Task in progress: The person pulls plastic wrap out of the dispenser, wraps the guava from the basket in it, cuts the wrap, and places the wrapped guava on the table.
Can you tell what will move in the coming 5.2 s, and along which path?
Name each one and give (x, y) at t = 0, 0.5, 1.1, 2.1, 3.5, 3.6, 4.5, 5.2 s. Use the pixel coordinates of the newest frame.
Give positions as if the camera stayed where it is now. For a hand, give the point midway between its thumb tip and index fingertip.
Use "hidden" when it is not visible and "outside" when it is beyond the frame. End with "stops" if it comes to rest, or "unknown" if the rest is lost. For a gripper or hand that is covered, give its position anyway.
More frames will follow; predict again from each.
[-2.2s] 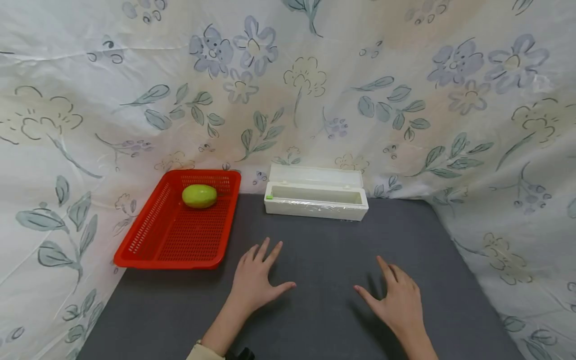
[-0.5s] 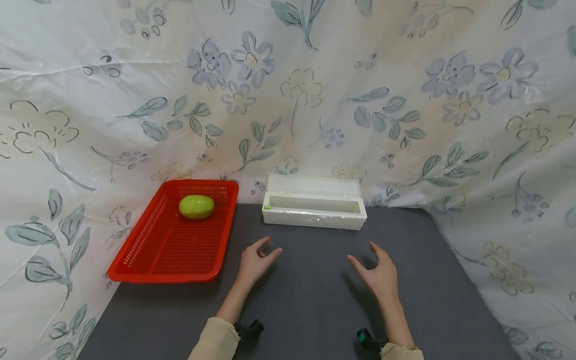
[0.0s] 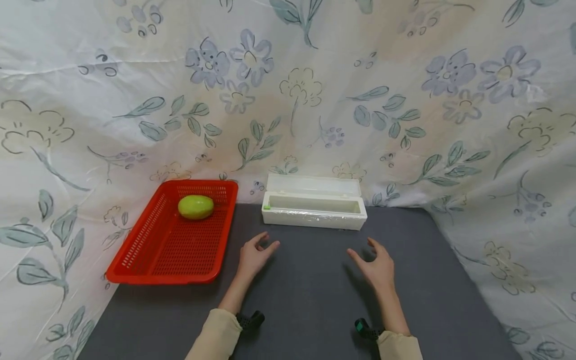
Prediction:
clear plastic wrap sheet: (313, 217) (313, 217) (313, 217) (314, 218) (314, 221) (314, 220) (317, 209) (317, 199)
left hand: (274, 238) (272, 233) (271, 226) (279, 220) (278, 224) (277, 222) (280, 205) (279, 194)
right hand: (363, 245) (360, 238) (363, 235) (359, 228) (359, 228) (359, 227) (365, 211) (366, 195)

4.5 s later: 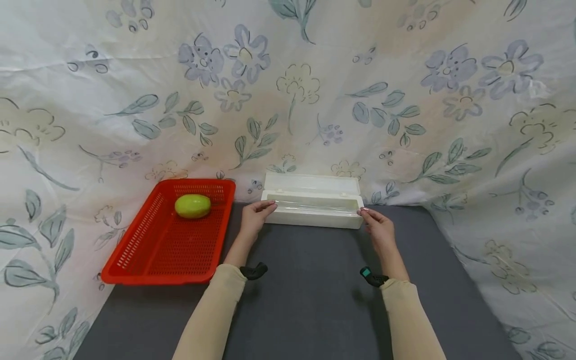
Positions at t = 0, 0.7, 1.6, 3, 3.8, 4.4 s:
clear plastic wrap sheet: (315, 208) (316, 198) (318, 186) (318, 178) (320, 171) (321, 172)
left hand: (277, 204) (277, 193) (276, 177) (276, 160) (274, 149) (274, 149)
right hand: (364, 209) (365, 194) (370, 178) (376, 165) (379, 152) (383, 152)

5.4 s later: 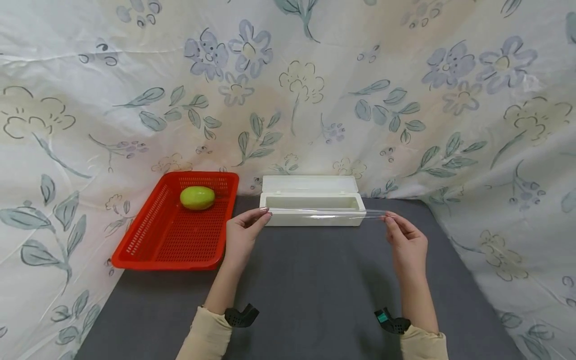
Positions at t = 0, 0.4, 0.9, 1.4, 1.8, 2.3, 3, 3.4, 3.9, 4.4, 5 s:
clear plastic wrap sheet: (322, 212) (320, 228) (319, 247) stops
left hand: (271, 213) (270, 239) (271, 265) (273, 271) (274, 275) (274, 275) (272, 278) (280, 273) (277, 264) (258, 232) (232, 210)
right hand: (390, 215) (387, 236) (375, 263) (370, 265) (367, 268) (368, 262) (362, 267) stops

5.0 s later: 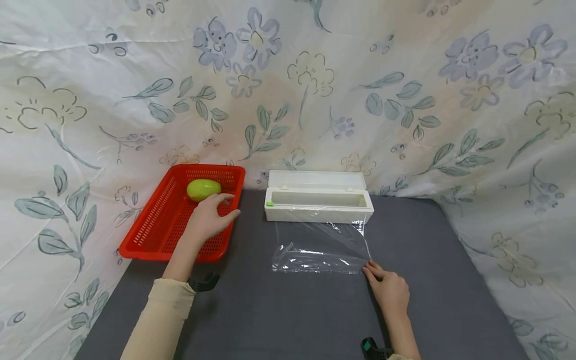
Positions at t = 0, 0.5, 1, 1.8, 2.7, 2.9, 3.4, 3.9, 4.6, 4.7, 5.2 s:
left hand: (237, 205) (222, 196) (214, 186) (203, 183) (203, 187) (203, 189) (207, 189) (209, 192) (205, 184) stops

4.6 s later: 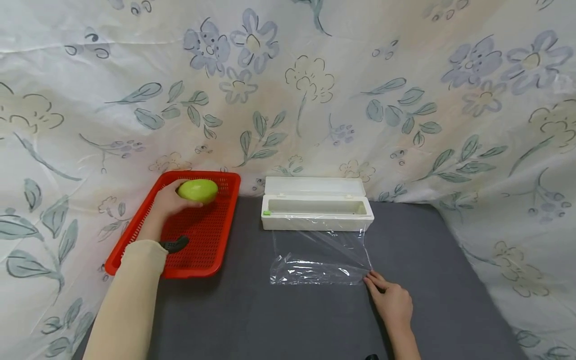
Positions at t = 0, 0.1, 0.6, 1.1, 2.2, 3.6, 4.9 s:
green guava: (197, 191) (196, 190) (195, 191) (198, 197) (235, 216) (308, 244) (325, 249)
left hand: (197, 193) (196, 192) (194, 190) (197, 196) (232, 217) (307, 246) (322, 248)

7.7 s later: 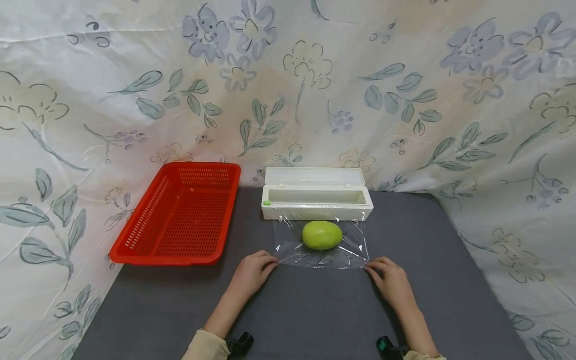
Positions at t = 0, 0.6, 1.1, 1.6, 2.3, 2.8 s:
green guava: (322, 235) (322, 235) (320, 228) (320, 223) (319, 222) (318, 227)
clear plastic wrap sheet: (322, 245) (322, 242) (321, 232) (321, 226) (321, 225) (319, 230)
left hand: (280, 265) (281, 251) (277, 237) (277, 226) (279, 216) (283, 220)
right hand: (369, 269) (371, 255) (373, 242) (373, 229) (367, 220) (362, 225)

